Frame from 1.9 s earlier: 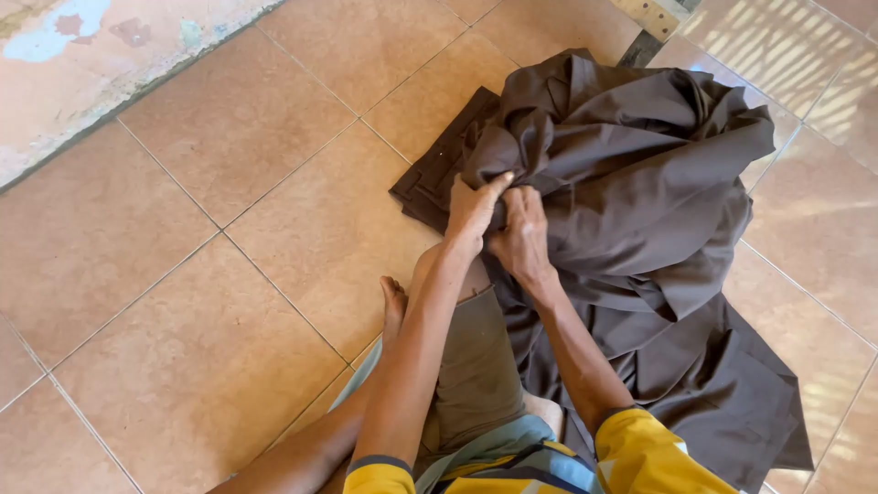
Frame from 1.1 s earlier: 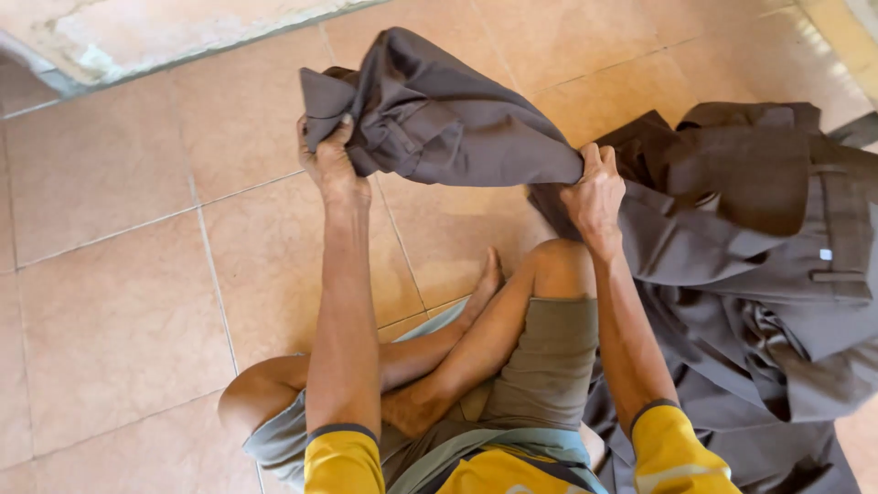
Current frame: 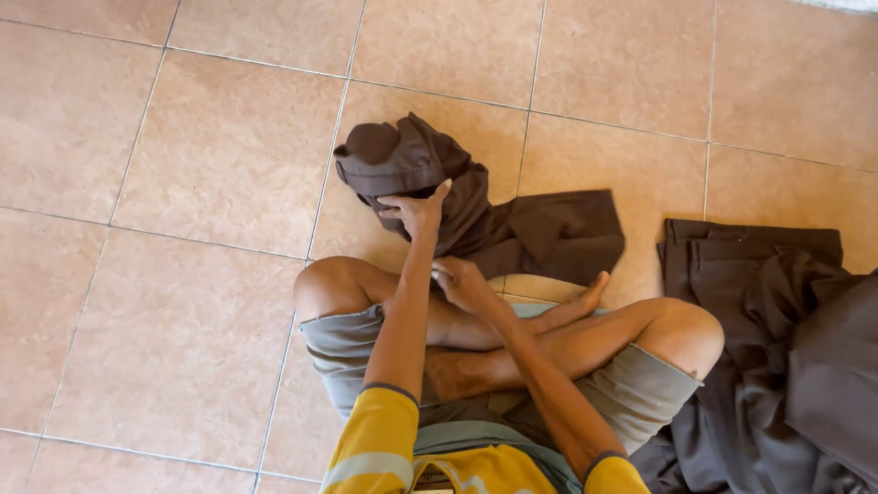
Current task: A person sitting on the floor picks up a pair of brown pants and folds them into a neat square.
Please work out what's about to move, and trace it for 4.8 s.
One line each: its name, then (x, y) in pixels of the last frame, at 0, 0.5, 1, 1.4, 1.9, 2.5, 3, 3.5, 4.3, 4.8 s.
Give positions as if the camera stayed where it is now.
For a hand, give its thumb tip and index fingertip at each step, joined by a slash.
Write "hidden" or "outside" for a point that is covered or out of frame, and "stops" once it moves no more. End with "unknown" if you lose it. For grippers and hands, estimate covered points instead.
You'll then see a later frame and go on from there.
brown pants: (460, 206) (542, 230) (552, 220) (479, 198) (460, 197) (470, 190) (472, 191) (441, 192) (446, 180) (449, 183)
left hand: (451, 185)/(377, 202) (505, 224)/(520, 195) (489, 272)/(493, 248) (375, 181)/(369, 165) (447, 252)/(451, 250) (334, 196)/(339, 191) (463, 241)/(463, 220) (405, 214)/(405, 210) (510, 259)/(499, 219) (486, 252)/(478, 250)
right hand: (434, 276)/(424, 266) (465, 317)/(463, 294) (567, 245)/(575, 221) (543, 235)/(569, 207) (518, 232)/(518, 235) (597, 192)/(598, 202) (534, 261)/(546, 230) (549, 252)/(580, 242) (559, 233)/(564, 229) (580, 218)/(582, 219)

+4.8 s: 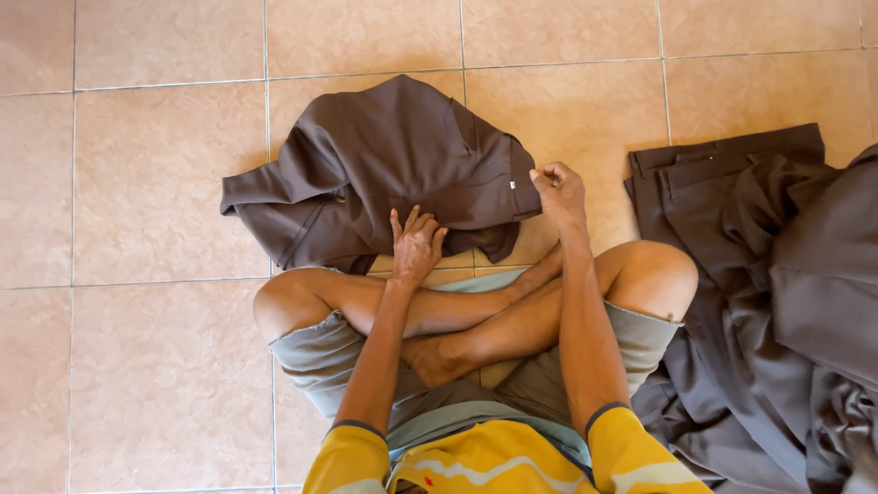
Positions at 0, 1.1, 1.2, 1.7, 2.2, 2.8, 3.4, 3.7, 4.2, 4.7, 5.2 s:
brown pants: (391, 167) (360, 186) (357, 187) (357, 182) (364, 181) (360, 188) (347, 181) (377, 163) (408, 168) (423, 148) (428, 155)
left hand: (446, 229)/(438, 228) (311, 208)/(332, 221) (309, 208)/(330, 219) (407, 180)/(402, 168) (424, 160)/(429, 160) (464, 188)/(478, 173) (455, 180)/(434, 184) (339, 137)/(332, 152) (277, 198)/(286, 215) (258, 217)/(265, 235) (255, 221)/(259, 239)
right hand: (533, 172)/(535, 173) (481, 257)/(510, 243) (465, 265)/(491, 253) (478, 190)/(487, 190) (500, 216)/(491, 179) (487, 197)/(486, 194) (332, 256)/(322, 216) (401, 227)/(411, 208) (444, 268)/(435, 232) (557, 203)/(564, 190) (528, 167)/(521, 133)

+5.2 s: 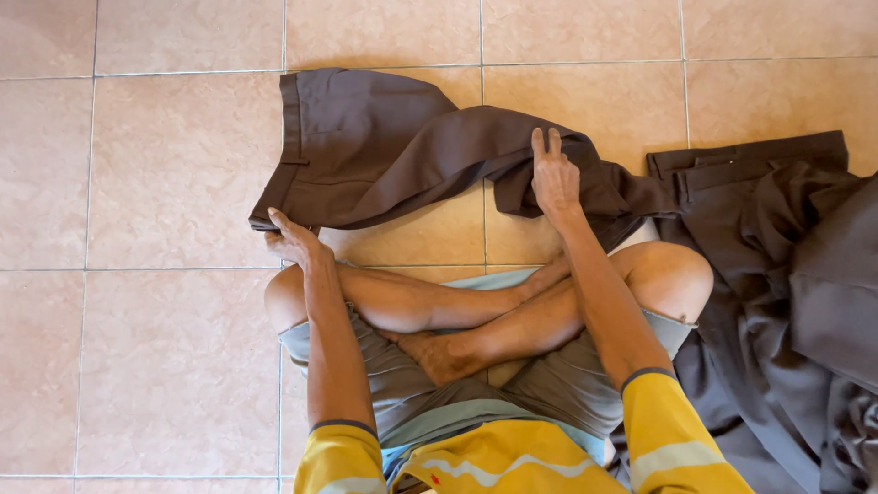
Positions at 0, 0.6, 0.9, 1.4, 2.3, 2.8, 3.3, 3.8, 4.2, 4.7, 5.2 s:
brown pants: (446, 151) (430, 148) (416, 166) (414, 168) (432, 158) (407, 128) (425, 161) (390, 164) (385, 172) (387, 171) (392, 167)
left hand: (271, 211)/(273, 230) (235, 196)/(232, 218) (240, 213)/(246, 230) (261, 209)/(261, 230) (316, 138)/(324, 106) (254, 136)/(261, 94) (309, 241)/(309, 235) (362, 226)/(356, 195) (364, 215)/(354, 196) (375, 205)/(355, 187) (384, 215)/(355, 187)
right hand: (546, 166)/(540, 131) (582, 135)/(577, 130) (549, 194)/(545, 181) (549, 171)/(547, 164) (552, 161)/(550, 151) (629, 128)/(612, 105) (532, 219)/(527, 198) (560, 181)/(574, 180) (536, 185)/(546, 186) (541, 181)/(565, 192) (568, 173)/(574, 180)

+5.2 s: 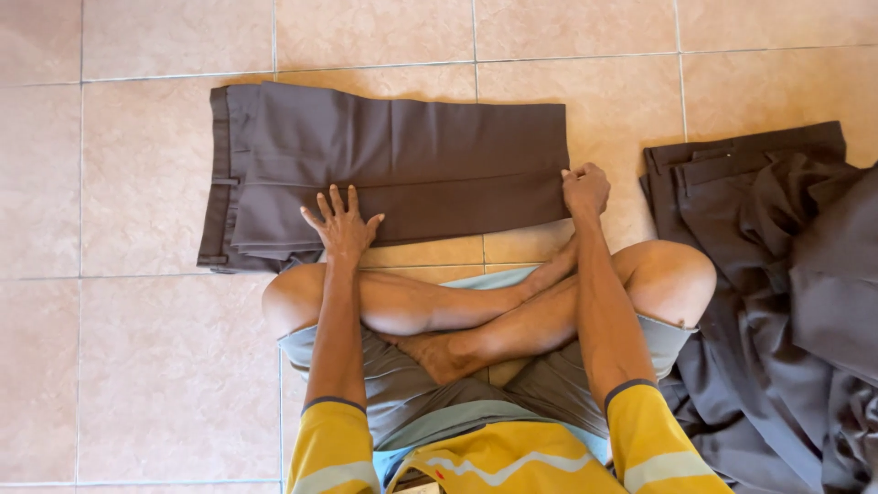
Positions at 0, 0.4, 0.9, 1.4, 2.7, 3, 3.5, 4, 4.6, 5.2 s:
brown pants: (388, 167) (387, 169) (389, 167) (390, 166) (368, 167) (419, 172) (421, 174) (422, 172) (396, 176) (376, 168)
left hand: (380, 216)/(351, 189) (401, 240)/(405, 236) (403, 237)/(405, 234) (408, 243)/(411, 228) (429, 235)/(414, 231) (418, 243)/(412, 233) (428, 255)/(426, 243) (489, 253)/(492, 245) (486, 261)/(491, 253) (420, 206)/(380, 184)
right hand: (566, 172)/(571, 179) (570, 171)/(575, 174) (566, 177)/(574, 180) (574, 164)/(577, 162) (536, 177)/(543, 175) (572, 166)/(600, 161) (551, 190)/(557, 182) (548, 190)/(554, 182) (483, 189)/(479, 181) (548, 173)/(562, 171)

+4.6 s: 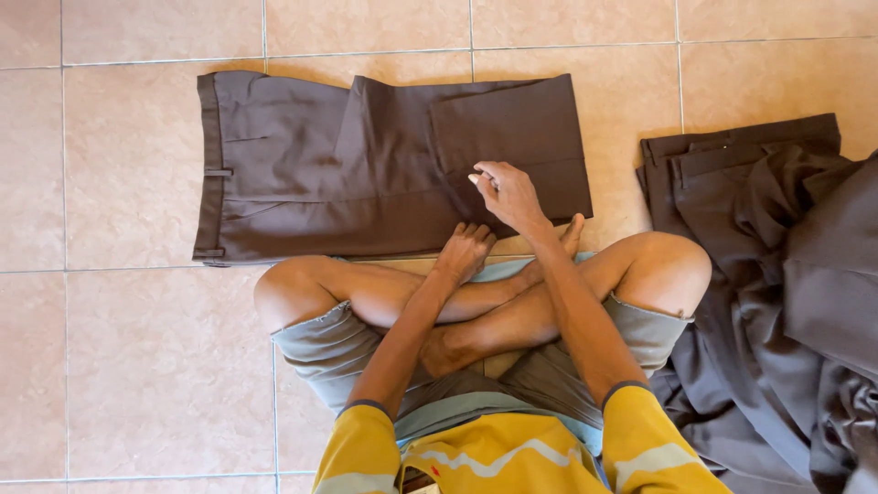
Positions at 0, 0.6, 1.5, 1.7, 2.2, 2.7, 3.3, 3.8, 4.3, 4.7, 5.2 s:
brown pants: (391, 165) (369, 156) (374, 155) (373, 157) (396, 157) (404, 156) (369, 148) (422, 148) (414, 147) (404, 150) (410, 145)
left hand: (483, 251)/(487, 243) (415, 196)/(374, 173) (409, 196)/(403, 199) (405, 199)/(401, 201) (438, 207)/(427, 194) (475, 214)/(479, 208) (453, 255)/(455, 249) (373, 178)/(355, 181) (335, 182)/(331, 186) (327, 189)/(322, 193) (341, 176)/(307, 189)
right hand: (480, 178)/(476, 170) (545, 162)/(559, 160) (555, 162)/(568, 165) (552, 165)/(567, 168) (589, 153)/(601, 152) (527, 96)/(544, 99) (463, 179)/(477, 185) (533, 168)/(532, 178) (503, 172)/(519, 179) (488, 178)/(518, 163) (457, 189)/(476, 156)

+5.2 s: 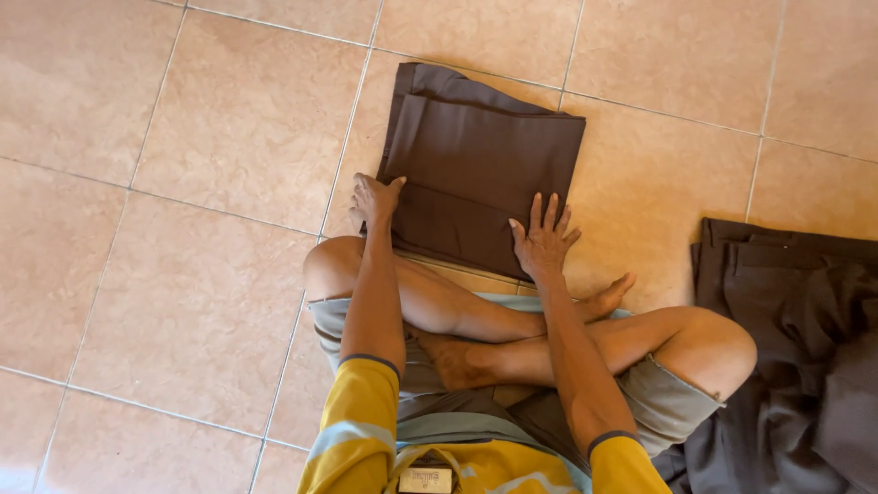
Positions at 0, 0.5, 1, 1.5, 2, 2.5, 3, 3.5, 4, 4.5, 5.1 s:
brown pants: (477, 170) (471, 163) (436, 74) (466, 156) (484, 159) (500, 161) (502, 161) (512, 160) (528, 171) (520, 164) (521, 166)
left hand: (404, 181)/(368, 184) (402, 134)/(386, 127) (464, 99)/(482, 92) (488, 255)/(481, 238) (471, 237)/(473, 231) (428, 219)/(398, 211) (416, 221)/(397, 221) (433, 230)/(423, 232) (477, 266)/(472, 267) (412, 153)/(401, 162) (410, 156)/(387, 155)
right hand: (511, 223)/(537, 197) (514, 224)/(538, 200) (556, 213)/(548, 212) (504, 230)/(504, 241) (523, 228)/(537, 237) (535, 227)/(561, 207) (531, 232)/(558, 212) (551, 229)/(566, 205) (565, 233)/(574, 208) (503, 298)/(492, 278) (503, 299)/(498, 286)

